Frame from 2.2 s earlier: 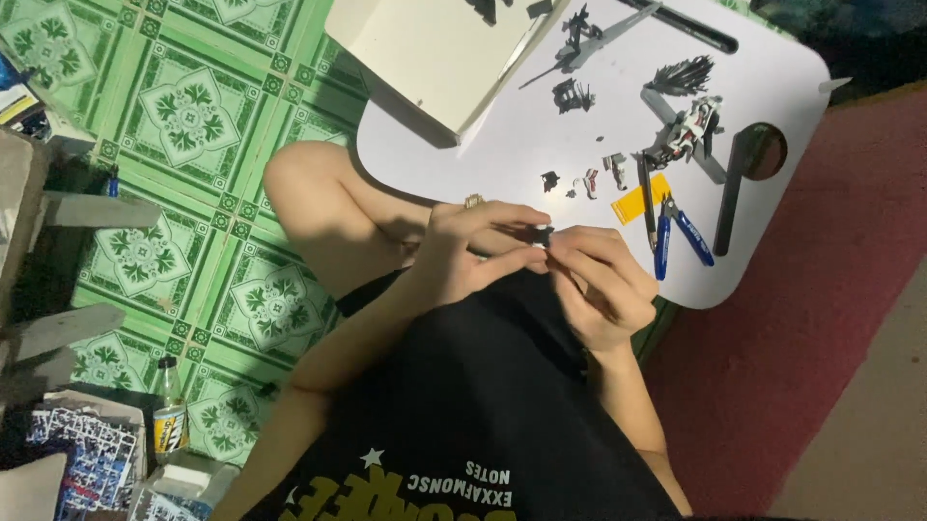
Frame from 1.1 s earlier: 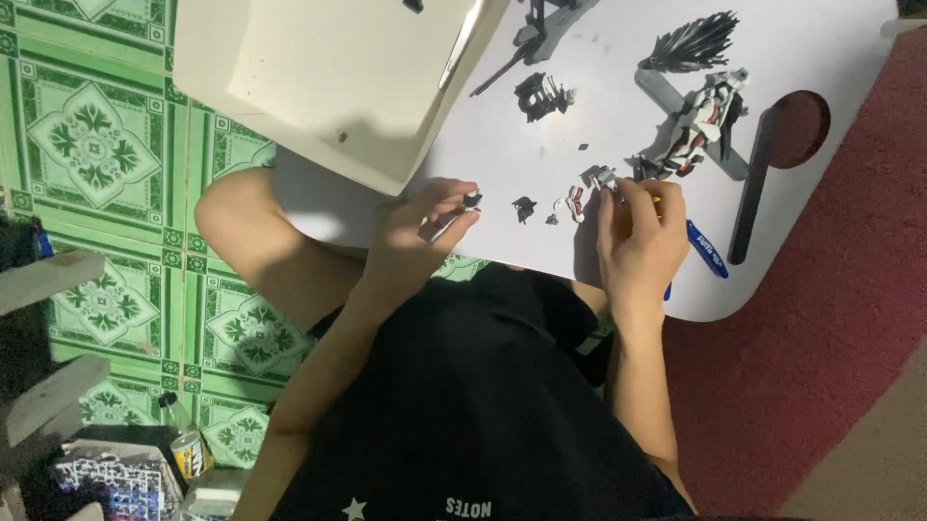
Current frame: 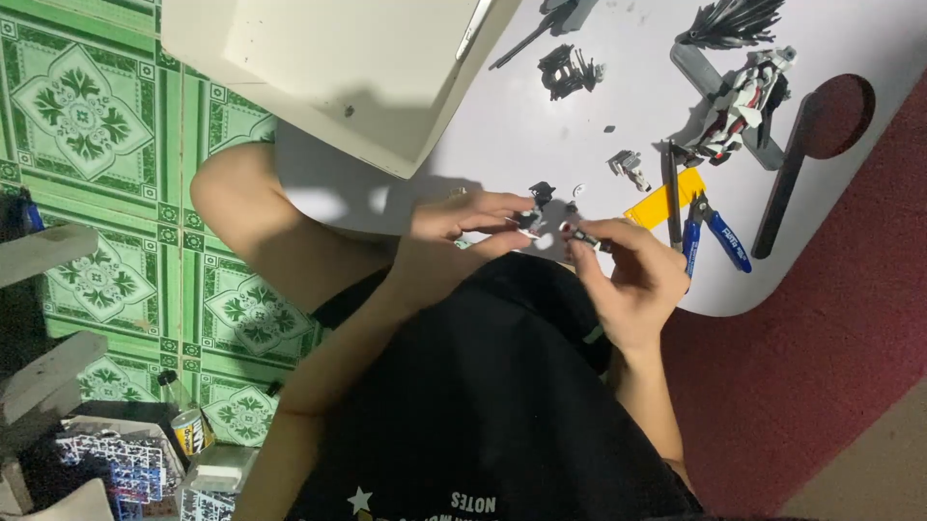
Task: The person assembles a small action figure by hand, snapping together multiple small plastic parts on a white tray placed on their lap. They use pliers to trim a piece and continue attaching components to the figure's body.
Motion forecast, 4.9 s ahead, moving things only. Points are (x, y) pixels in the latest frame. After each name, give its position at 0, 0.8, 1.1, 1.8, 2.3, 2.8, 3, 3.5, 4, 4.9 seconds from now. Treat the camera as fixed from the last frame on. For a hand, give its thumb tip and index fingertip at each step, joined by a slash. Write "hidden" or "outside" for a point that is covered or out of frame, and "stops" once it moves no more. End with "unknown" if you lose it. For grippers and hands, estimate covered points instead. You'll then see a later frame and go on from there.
small grey and white figure joint piece: (529, 221) (550, 265) (548, 265) (556, 273) (554, 283) (545, 281) (546, 280) (554, 287) stops
black, white and red figure limb: (582, 234) (586, 269) (582, 282) (594, 295) (597, 319) (589, 317) (593, 312) (591, 327) (591, 311) (570, 299)
left hand: (530, 240)/(527, 213) (551, 280)/(558, 240) (550, 280)/(558, 243) (545, 282)/(555, 269) (543, 288)/(552, 276) (535, 282)/(540, 263) (536, 278)/(543, 259) (539, 303)/(546, 289) (536, 294)/(550, 300) (514, 288)/(541, 291)
right hand: (570, 242)/(580, 227) (578, 261)/(591, 257) (574, 266)/(582, 260) (574, 278)/(586, 267) (577, 288)/(575, 282) (577, 296)/(565, 278) (576, 290)/(569, 272) (586, 303)/(579, 287) (573, 301)/(574, 272) (562, 288)/(565, 270)

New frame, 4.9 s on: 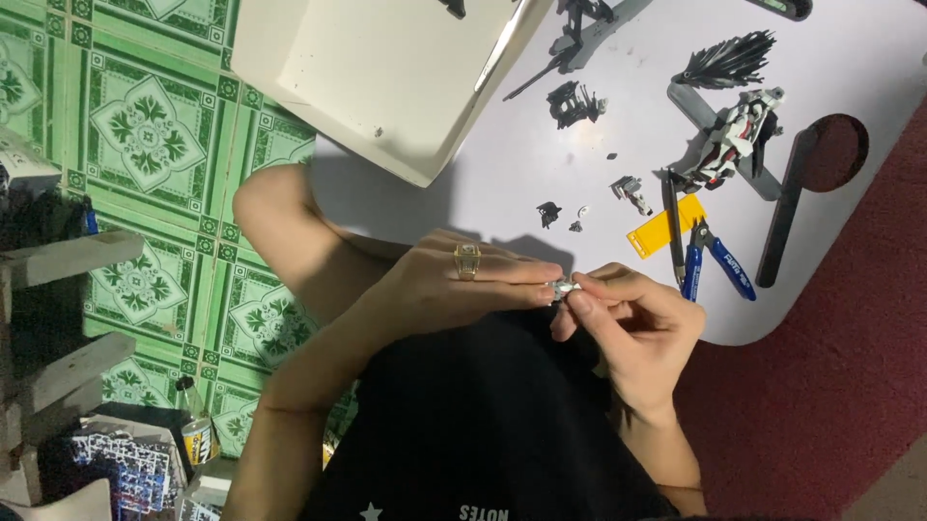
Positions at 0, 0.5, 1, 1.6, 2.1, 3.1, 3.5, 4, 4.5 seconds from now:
small grey and white figure joint piece: (559, 288) (556, 284) (561, 267) (549, 274) (545, 276) (540, 286) (549, 283) (554, 303) (560, 299)
black, white and red figure limb: (575, 288) (575, 276) (592, 279) (579, 289) (574, 293) (571, 297) (583, 294) (589, 311) (593, 324)
left hand: (525, 288)/(549, 292) (542, 283)/(560, 270) (550, 269)/(551, 261) (533, 271)/(539, 263) (533, 272)/(538, 264) (526, 283)/(532, 273) (537, 284)/(543, 273) (544, 305)/(556, 293) (553, 307)/(555, 295)
right hand: (568, 296)/(571, 279) (573, 284)/(570, 272) (568, 286)/(576, 262) (566, 282)/(571, 270) (568, 283)/(564, 274) (567, 292)/(557, 281) (578, 287)/(571, 275) (580, 305)/(592, 294) (573, 307)/(590, 301)

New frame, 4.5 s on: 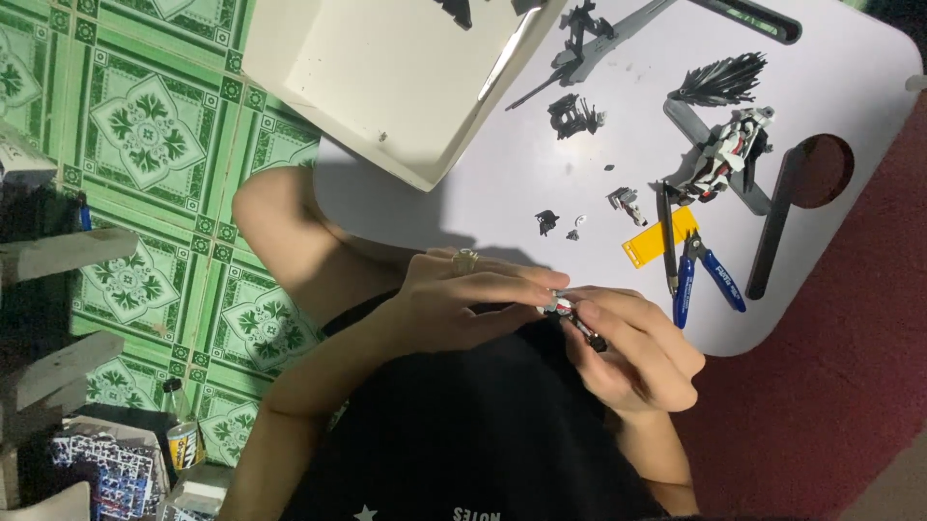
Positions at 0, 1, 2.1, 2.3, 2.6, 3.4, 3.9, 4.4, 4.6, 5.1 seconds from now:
small grey and white figure joint piece: (555, 304) (554, 307) (543, 278) (539, 265) (541, 284) (537, 291) (543, 292) stops
black, white and red figure limb: (585, 329) (579, 317) (576, 302) (572, 290) (578, 294) (596, 295) stops
left hand: (547, 312)/(551, 299) (525, 313)/(542, 317) (543, 300)/(540, 262) (542, 292)/(540, 250) (545, 311)/(547, 265) (545, 307)/(541, 265) (542, 311)/(550, 267) (546, 302)/(557, 271) (548, 302)/(556, 262) (547, 301)/(556, 260)
right hand: (566, 312)/(582, 307) (563, 324)/(573, 308) (548, 316)/(573, 278) (557, 293)/(574, 274) (560, 293)/(571, 277) (577, 292)/(596, 281) (578, 303)/(585, 290) (562, 303)/(571, 288) (560, 298)/(570, 285) (571, 300)/(571, 289)

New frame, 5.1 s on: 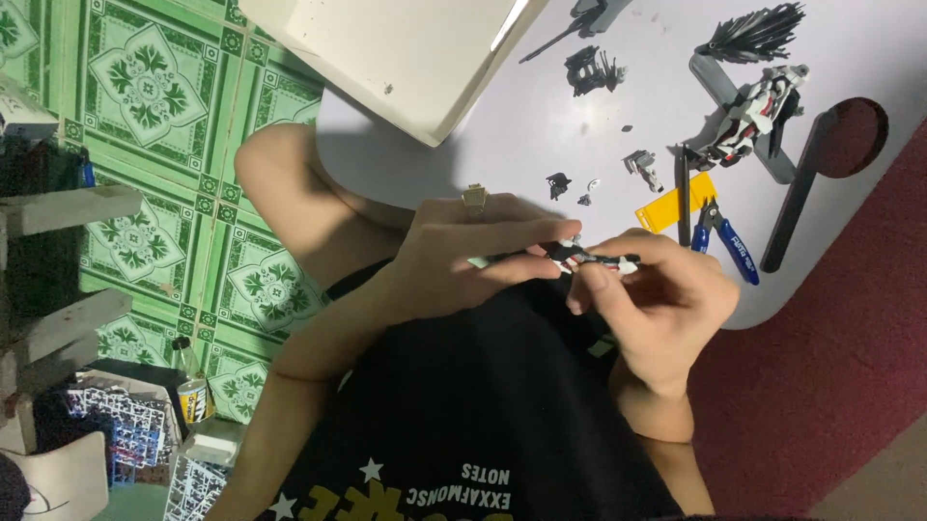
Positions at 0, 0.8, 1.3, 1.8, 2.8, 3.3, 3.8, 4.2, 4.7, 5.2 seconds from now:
small grey and white figure joint piece: (562, 252) (567, 251) (571, 282) (560, 272) (621, 281) (618, 293) (613, 279) (600, 265) (594, 269) (600, 259)
black, white and red figure limb: (605, 260) (606, 269) (610, 302) (649, 309) (702, 334) (694, 315) (667, 303) (658, 304) (673, 322) (680, 299)
left hand: (561, 266)/(573, 222) (554, 269)/(569, 226) (556, 293)/(576, 267) (542, 279)/(561, 235) (583, 297)/(609, 268) (600, 310)/(611, 283) (600, 288)/(607, 265) (586, 277)/(594, 230) (579, 270)/(596, 226) (576, 263)/(596, 223)
right hand: (585, 266)/(584, 255) (582, 269)/(584, 263) (586, 293)/(596, 290) (617, 308)/(633, 298) (628, 297)/(646, 285) (622, 289)/(644, 282) (614, 283)/(640, 272) (613, 275)/(630, 265) (599, 294)/(608, 283) (612, 279)/(612, 275)

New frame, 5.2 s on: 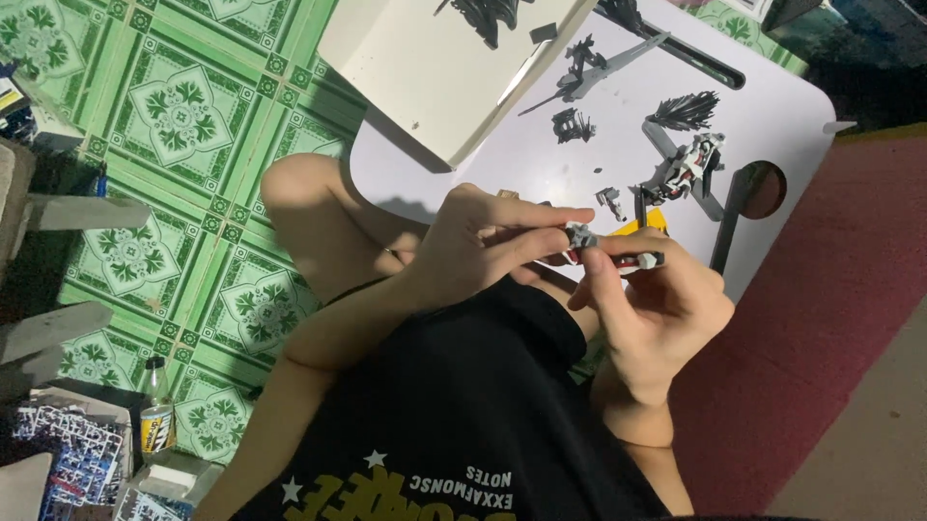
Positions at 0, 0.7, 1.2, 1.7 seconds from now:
black, white and red figure limb: (634, 260) (640, 278) (626, 278) (611, 275)
left hand: (560, 244)/(574, 214) (552, 267)/(582, 218) (557, 278)/(584, 223) (559, 279)/(583, 233)
right hand: (587, 248)/(587, 247) (608, 265)/(622, 250) (601, 273)/(633, 257) (588, 275)/(613, 254)

